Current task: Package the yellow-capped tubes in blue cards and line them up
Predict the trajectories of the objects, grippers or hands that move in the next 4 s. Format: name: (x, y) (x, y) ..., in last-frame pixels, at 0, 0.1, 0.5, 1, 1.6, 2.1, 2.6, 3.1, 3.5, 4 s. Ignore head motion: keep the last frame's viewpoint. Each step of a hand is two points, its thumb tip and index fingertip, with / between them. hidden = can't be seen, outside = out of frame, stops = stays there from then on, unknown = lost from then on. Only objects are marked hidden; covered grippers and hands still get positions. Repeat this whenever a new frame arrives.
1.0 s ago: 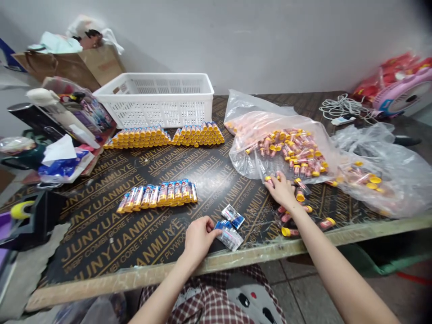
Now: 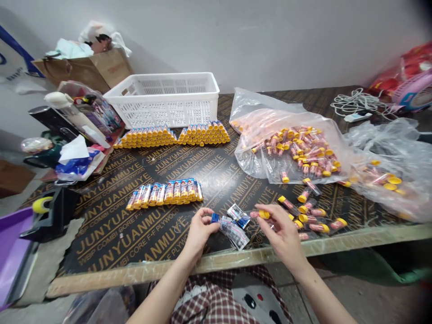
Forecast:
yellow-capped pink tube: (260, 214) (253, 219) (243, 225) (228, 234) (238, 243) (239, 243) (196, 214) (152, 190) hidden hidden
blue printed sleeve: (224, 224) (221, 221) (218, 216) (220, 222) (236, 239) (238, 240) (196, 211) (152, 189) hidden hidden
yellow-capped pink tube: hidden hidden (274, 226) (274, 226) (274, 226) (274, 226) (274, 226) (272, 227) (269, 220) (256, 222)
left hand: (222, 225)/(215, 216) (222, 221)/(216, 215) (214, 209)/(214, 214) (223, 215)/(219, 208) (239, 232)/(240, 238) (240, 235)/(240, 240) (200, 208)/(197, 211) (168, 182)/(164, 186) (224, 228)/(219, 231) (222, 225)/(217, 225)
right hand: (260, 218)/(257, 207) (258, 227)/(254, 218) (252, 240)/(249, 228) (243, 244)/(234, 232) (247, 260)/(237, 220) (247, 261)/(241, 219) (258, 234)/(255, 204) (279, 227)/(269, 221) (268, 221)/(264, 215) (258, 225)/(254, 219)

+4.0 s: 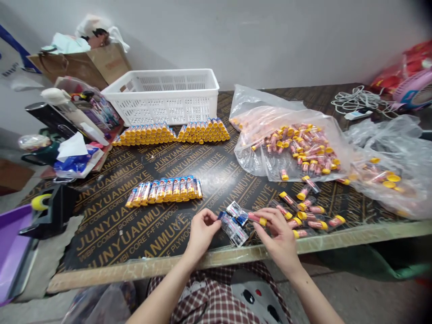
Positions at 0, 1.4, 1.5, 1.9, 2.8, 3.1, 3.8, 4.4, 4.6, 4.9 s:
yellow-capped pink tube: (255, 219) (230, 236) (232, 238) (234, 240) (148, 191) (155, 191) hidden hidden hidden hidden
blue printed sleeve: (231, 227) (228, 227) (231, 231) (233, 237) (148, 188) (155, 188) hidden hidden hidden hidden
yellow-capped pink tube: (284, 212) (284, 212) (284, 212) (284, 212) (280, 210) (279, 210) (282, 210) (257, 216) (243, 219) (238, 220)
blue printed sleeve: hidden hidden hidden hidden (234, 228) (234, 228) (234, 230) (222, 219) (217, 212) (217, 211)
left hand: (221, 222)/(216, 222) (233, 226)/(235, 224) (236, 229)/(237, 228) (240, 234)/(239, 232) (161, 182)/(152, 184) (160, 179)/(152, 181) (222, 220)/(222, 225) (220, 217)/(211, 211) (215, 210)/(211, 208) (210, 206)/(209, 210)
right hand: (257, 222)/(253, 216) (240, 245)/(239, 214) (241, 250)/(236, 215) (242, 256)/(235, 219) (275, 203)/(276, 195) (274, 210)/(272, 204) (283, 212)/(280, 205) (258, 223)/(255, 215) (251, 231)/(246, 220) (246, 233)/(241, 222)

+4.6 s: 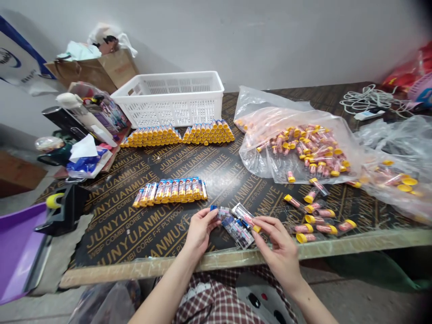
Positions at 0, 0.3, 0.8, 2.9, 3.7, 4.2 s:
yellow-capped pink tube: (248, 221) (243, 223) (234, 232) (152, 190) hidden hidden
blue printed sleeve: (221, 213) (221, 213) (227, 222) (155, 188) hidden hidden
left hand: (220, 211)/(216, 210) (215, 207)/(214, 211) (230, 218)/(226, 208) (158, 179)/(150, 182) (227, 225)/(227, 230) (228, 229)/(227, 233)
right hand: (257, 233)/(252, 222) (252, 236)/(247, 224) (245, 241)/(239, 223) (298, 193)/(297, 189) (277, 236)/(270, 237) (284, 217)/(284, 200)

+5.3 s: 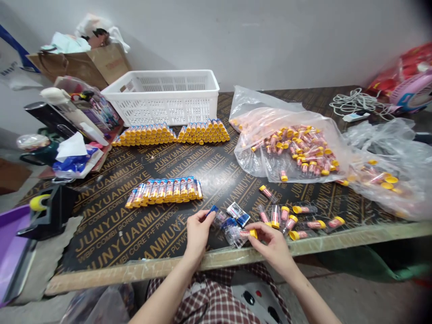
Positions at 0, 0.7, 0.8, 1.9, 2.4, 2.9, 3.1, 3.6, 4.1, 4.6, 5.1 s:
yellow-capped pink tube: (247, 233) (221, 227) (222, 228) (222, 251) (133, 194) hidden hidden hidden hidden hidden hidden
blue printed sleeve: (221, 219) (213, 216) (216, 218) (224, 239) (137, 189) hidden hidden hidden hidden hidden hidden
yellow-capped pink tube: (267, 192) (267, 192) (267, 192) (267, 192) (267, 192) (257, 201) (262, 198) (259, 219) (244, 223) (223, 235) (226, 247)
blue printed sleeve: hidden hidden hidden hidden (234, 231) (234, 231) (234, 231) (230, 223) (219, 219) (214, 221) (222, 228)
left hand: (216, 213)/(218, 215) (209, 208)/(210, 210) (218, 215)/(216, 214) (222, 244)/(224, 245) (141, 184)/(136, 188) (162, 188)/(161, 190) (224, 223)/(220, 220) (226, 219)/(219, 222) (215, 212)/(213, 214) (207, 209)/(208, 216) (228, 230)/(229, 226)
right hand: (248, 235)/(246, 230) (234, 241)/(222, 230) (234, 239)/(226, 223) (233, 266)/(224, 228) (257, 191)/(261, 181) (254, 197)/(254, 191) (261, 192)/(263, 181) (262, 223)/(261, 216) (253, 233)/(251, 225) (239, 248)/(229, 239) (238, 251)/(235, 219)

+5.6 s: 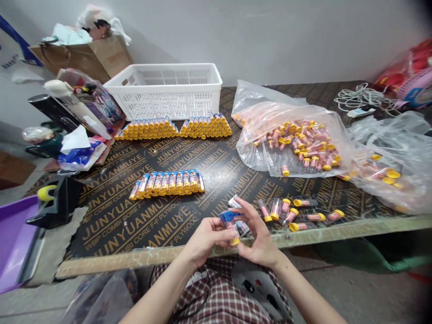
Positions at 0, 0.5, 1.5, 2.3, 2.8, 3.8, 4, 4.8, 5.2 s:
yellow-capped pink tube: (232, 230) (232, 231) (131, 185) hidden hidden hidden hidden hidden hidden
blue printed sleeve: (229, 223) (231, 226) (133, 182) hidden hidden hidden hidden hidden hidden
yellow-capped pink tube: (265, 211) (265, 211) (265, 211) (265, 211) (270, 207) (242, 211) (240, 212) (231, 226) (234, 231)
blue printed sleeve: hidden hidden (235, 223) (237, 223) (238, 224) (216, 204) (216, 207) (228, 219) (233, 227)
left hand: (236, 232)/(236, 227) (234, 221)/(237, 223) (138, 176)/(131, 182) (234, 218)/(229, 219) (228, 217)/(226, 219) (215, 202)/(213, 204) (211, 200)/(211, 205) (233, 217)/(235, 219) (239, 225)/(240, 229)
right hand: (239, 241)/(239, 203) (240, 245)/(231, 210) (256, 219)/(264, 191) (272, 202)/(270, 197) (269, 210)/(267, 200) (252, 225)/(250, 216) (250, 228)/(246, 218) (240, 234)/(239, 206) (243, 247)/(233, 211)

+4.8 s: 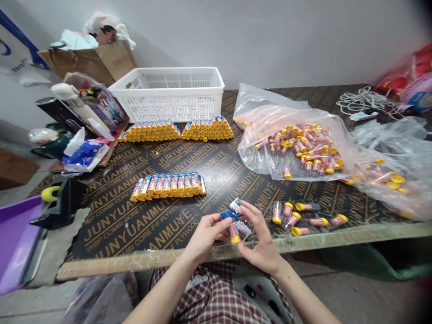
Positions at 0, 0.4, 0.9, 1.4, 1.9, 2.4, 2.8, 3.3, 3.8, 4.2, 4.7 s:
yellow-capped pink tube: (232, 229) (236, 235) (219, 225) (136, 188) hidden hidden hidden hidden hidden hidden hidden
blue printed sleeve: (229, 222) (234, 231) (218, 222) (135, 185) hidden hidden hidden hidden hidden hidden hidden
yellow-capped pink tube: (277, 212) (277, 212) (277, 212) (277, 212) (270, 213) (273, 215) (272, 209) (247, 210) (231, 219) (232, 228) (237, 234)
blue printed sleeve: hidden hidden hidden (238, 227) (238, 227) (238, 228) (230, 215) (217, 207) (221, 210) (228, 220) (235, 230)
left hand: (234, 221)/(237, 223) (240, 229)/(241, 233) (222, 216)/(222, 221) (142, 179)/(135, 186) (198, 200)/(197, 203) (229, 221)/(228, 225) (229, 215)/(222, 211) (210, 200)/(209, 204) (212, 201)/(213, 206) (231, 216)/(232, 217) (240, 225)/(239, 227)
right hand: (242, 238)/(241, 209) (245, 251)/(234, 215) (237, 240)/(239, 202) (263, 215)/(265, 204) (275, 204)/(272, 199) (262, 219)/(264, 208) (271, 213)/(271, 203) (256, 219)/(252, 209) (241, 229)/(234, 217) (241, 236)/(238, 210) (245, 250)/(237, 213)

